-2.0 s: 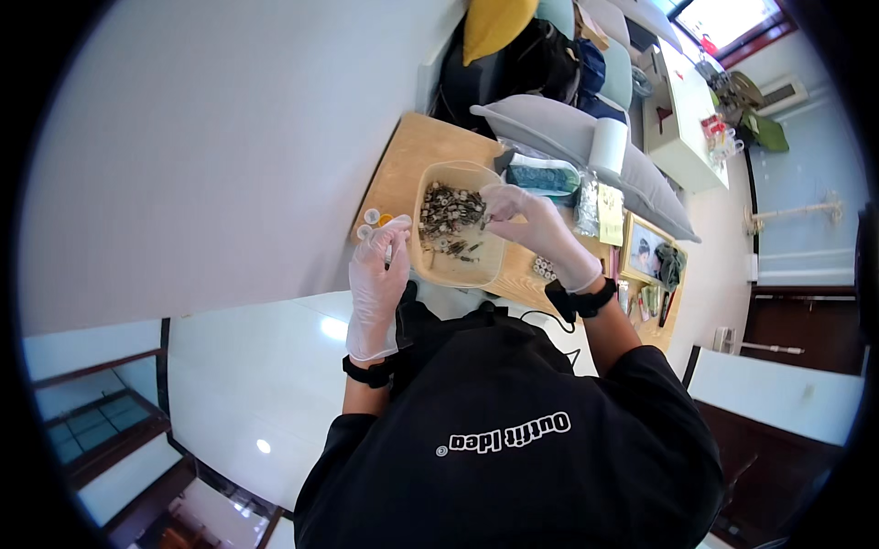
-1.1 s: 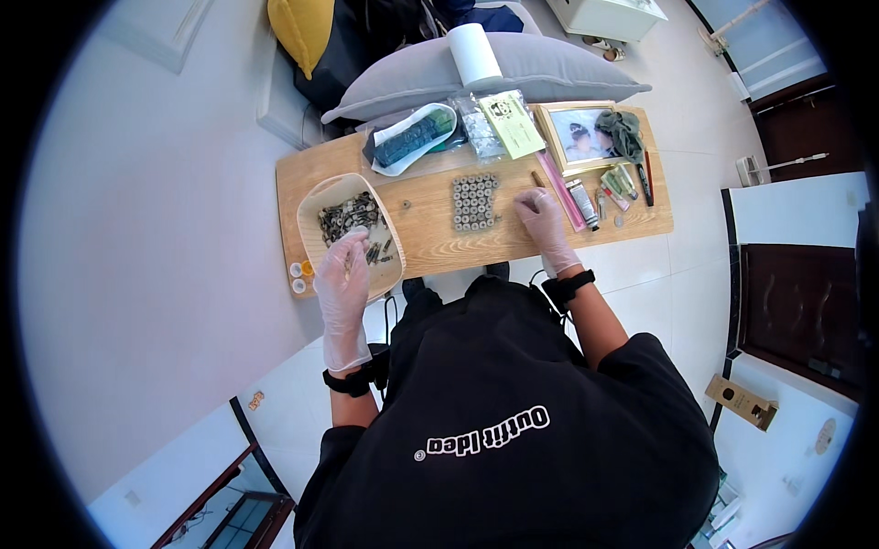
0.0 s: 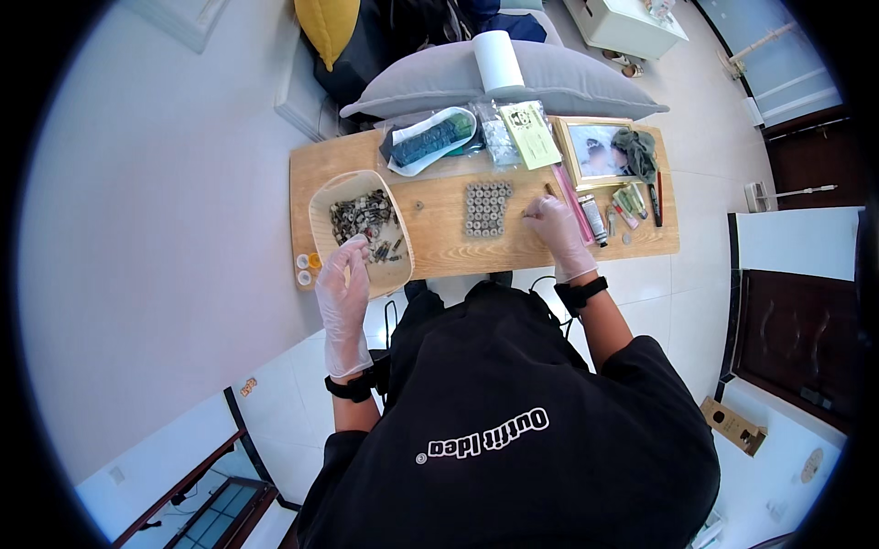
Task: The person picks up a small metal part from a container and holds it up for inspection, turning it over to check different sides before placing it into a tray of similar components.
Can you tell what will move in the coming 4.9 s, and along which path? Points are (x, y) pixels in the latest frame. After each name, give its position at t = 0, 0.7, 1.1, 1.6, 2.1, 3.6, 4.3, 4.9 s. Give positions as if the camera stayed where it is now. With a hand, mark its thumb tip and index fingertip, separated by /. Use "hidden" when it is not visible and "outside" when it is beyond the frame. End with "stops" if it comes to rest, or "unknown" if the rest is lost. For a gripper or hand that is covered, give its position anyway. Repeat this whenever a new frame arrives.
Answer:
small round metal nut: (523, 215) (513, 204) (511, 202) (492, 198) hidden hidden hidden hidden
left hand: (357, 253)/(362, 244) (358, 251)/(361, 241) (351, 261)/(353, 251) (321, 265)/(322, 255) (310, 276)/(312, 268) (364, 255)/(361, 245) (390, 265)/(386, 259) (385, 267)/(382, 259)
right hand: (528, 218)/(533, 214) (519, 209)/(525, 203) (517, 205)/(521, 200) (497, 197)/(498, 190) (406, 192)/(405, 187) (400, 207)/(401, 201) (395, 197)/(392, 192) (376, 222)/(368, 211)

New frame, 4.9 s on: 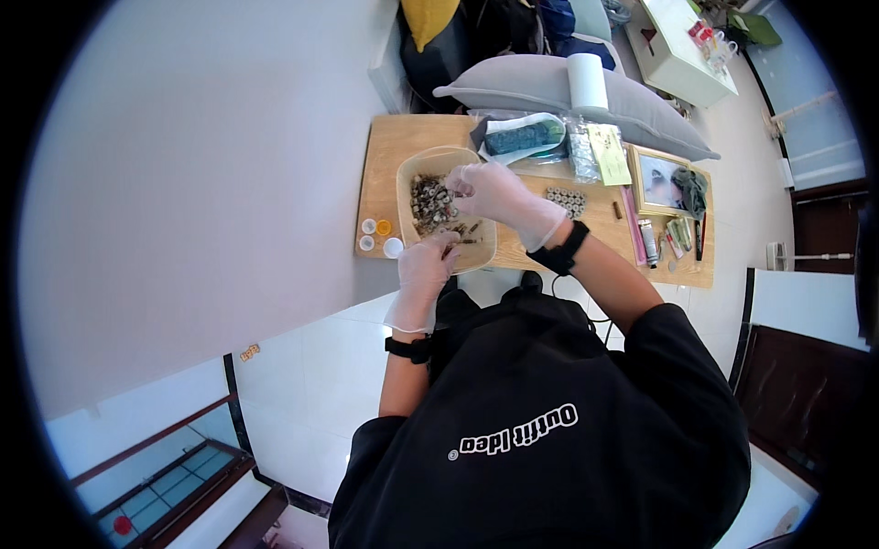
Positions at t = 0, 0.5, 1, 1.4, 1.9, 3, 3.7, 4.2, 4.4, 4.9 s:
small round metal nut: (450, 198) (593, 233) (581, 223) (577, 219) (579, 215) hidden hidden hidden hidden hidden
small round metal nut: hidden hidden hidden hidden hidden (446, 204) (591, 231) (584, 224) (582, 230) (576, 225)
right hand: (462, 201)/(455, 189) (594, 238)/(595, 230) (585, 229)/(588, 224) (581, 226)/(585, 221) (593, 211)/(596, 203) (457, 206)/(454, 198) (594, 233)/(592, 229) (587, 237)/(588, 221) (584, 239)/(589, 228) (576, 230)/(583, 225)

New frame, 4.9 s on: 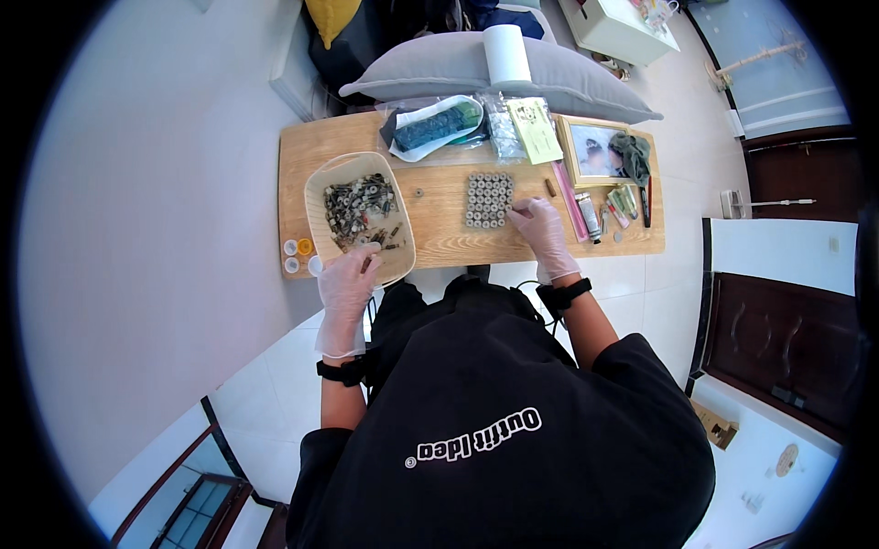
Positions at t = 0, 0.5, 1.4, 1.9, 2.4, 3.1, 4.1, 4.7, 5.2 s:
small round metal nut: hidden hidden (369, 193) (481, 194) (436, 225) (441, 235) (531, 206) (505, 219) hidden
small round metal nut: hidden hidden hidden hidden (430, 227) (432, 239) (397, 241) (442, 249) (504, 238)
left hand: (379, 260)/(375, 250) (382, 256)/(380, 247) (388, 253)/(383, 247) (381, 259)/(376, 246) (433, 241)/(424, 218) (433, 253)/(423, 231) (398, 257)/(386, 233) (439, 262)/(437, 242) (502, 245)/(511, 228)
right hand: (509, 214)/(516, 207) (461, 187)/(462, 174) (377, 195)/(376, 183) (485, 202)/(482, 190) (441, 233)/(437, 213) (445, 249)/(442, 218) (535, 212)/(534, 199) (508, 224)/(514, 214) (513, 246)/(515, 233)

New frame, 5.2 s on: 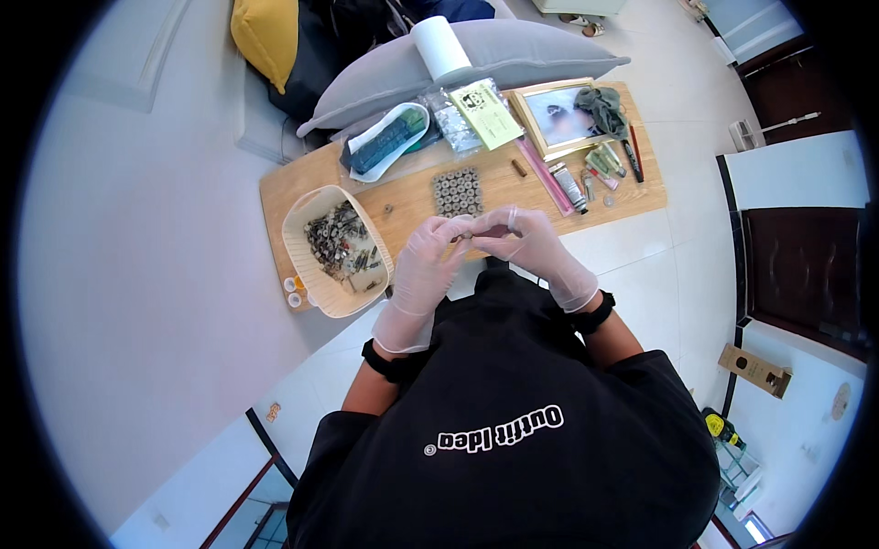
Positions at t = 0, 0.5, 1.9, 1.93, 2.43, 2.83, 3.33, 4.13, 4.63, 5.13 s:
small round metal nut: (466, 235) (498, 212) hidden hidden hidden hidden hidden hidden hidden hidden
left hand: (465, 243)/(469, 223) (462, 225)/(458, 199) (285, 290)/(275, 275) (285, 293)/(274, 279) (282, 320)/(276, 312) (301, 323)/(292, 312) (312, 305)/(306, 294) (307, 297)/(300, 289) (321, 282)/(316, 274) (345, 262)/(345, 257)
right hand: (477, 241)/(477, 227) (500, 221)/(497, 206) (401, 222)/(396, 212) (387, 230)/(384, 220) (360, 241)/(360, 238) (354, 241)/(357, 238) (344, 247)/(333, 236) (363, 252)/(364, 247) (368, 248)/(368, 244) (382, 231)/(386, 216)

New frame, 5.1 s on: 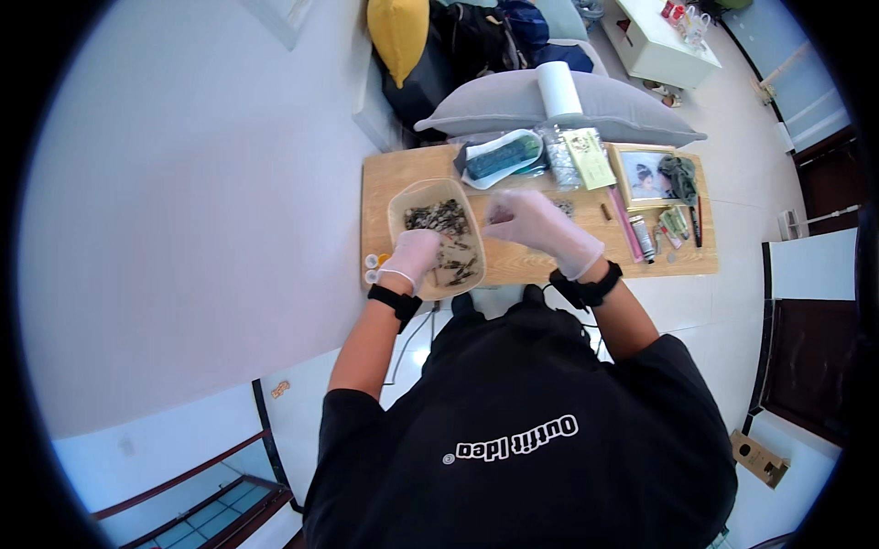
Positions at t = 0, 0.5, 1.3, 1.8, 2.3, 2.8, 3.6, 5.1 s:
small round metal nut: (485, 225) (582, 235) (578, 229) (569, 221) hidden hidden hidden hidden
left hand: (430, 255)/(431, 251) (433, 248)/(435, 247) (420, 252)/(420, 249) (427, 262)/(425, 259) (429, 267)/(425, 263) (434, 268)/(431, 263) (433, 268)/(429, 264) (504, 242)/(503, 228)
right hand: (490, 231)/(496, 220) (582, 242)/(590, 231) (580, 233)/(582, 226) (571, 224)/(573, 219) (611, 214)/(614, 210) (584, 233)/(583, 219) (587, 217)/(583, 204) (535, 235)/(531, 217)

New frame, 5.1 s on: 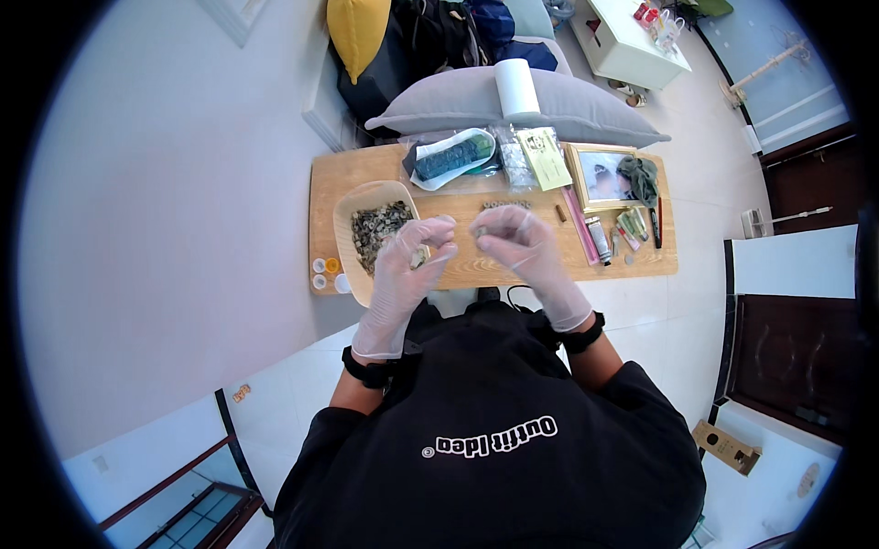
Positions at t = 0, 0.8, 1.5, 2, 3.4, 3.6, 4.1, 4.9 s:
small round metal nut: (478, 232) (537, 238) (534, 225) (528, 213) hidden hidden hidden hidden
left hand: (450, 249)/(448, 234) (381, 242)/(378, 227) (375, 239)/(374, 226) (362, 249)/(359, 238) (342, 273)/(347, 263) (338, 277)/(343, 267) (335, 269)/(340, 260) (347, 258)/(349, 248)
right hand: (483, 241)/(479, 222) (537, 245)/(542, 236) (538, 230)/(542, 224) (530, 220)/(535, 213) (411, 231)/(414, 229) (412, 228)/(418, 228) (407, 229)/(416, 224) (544, 209)/(541, 201)

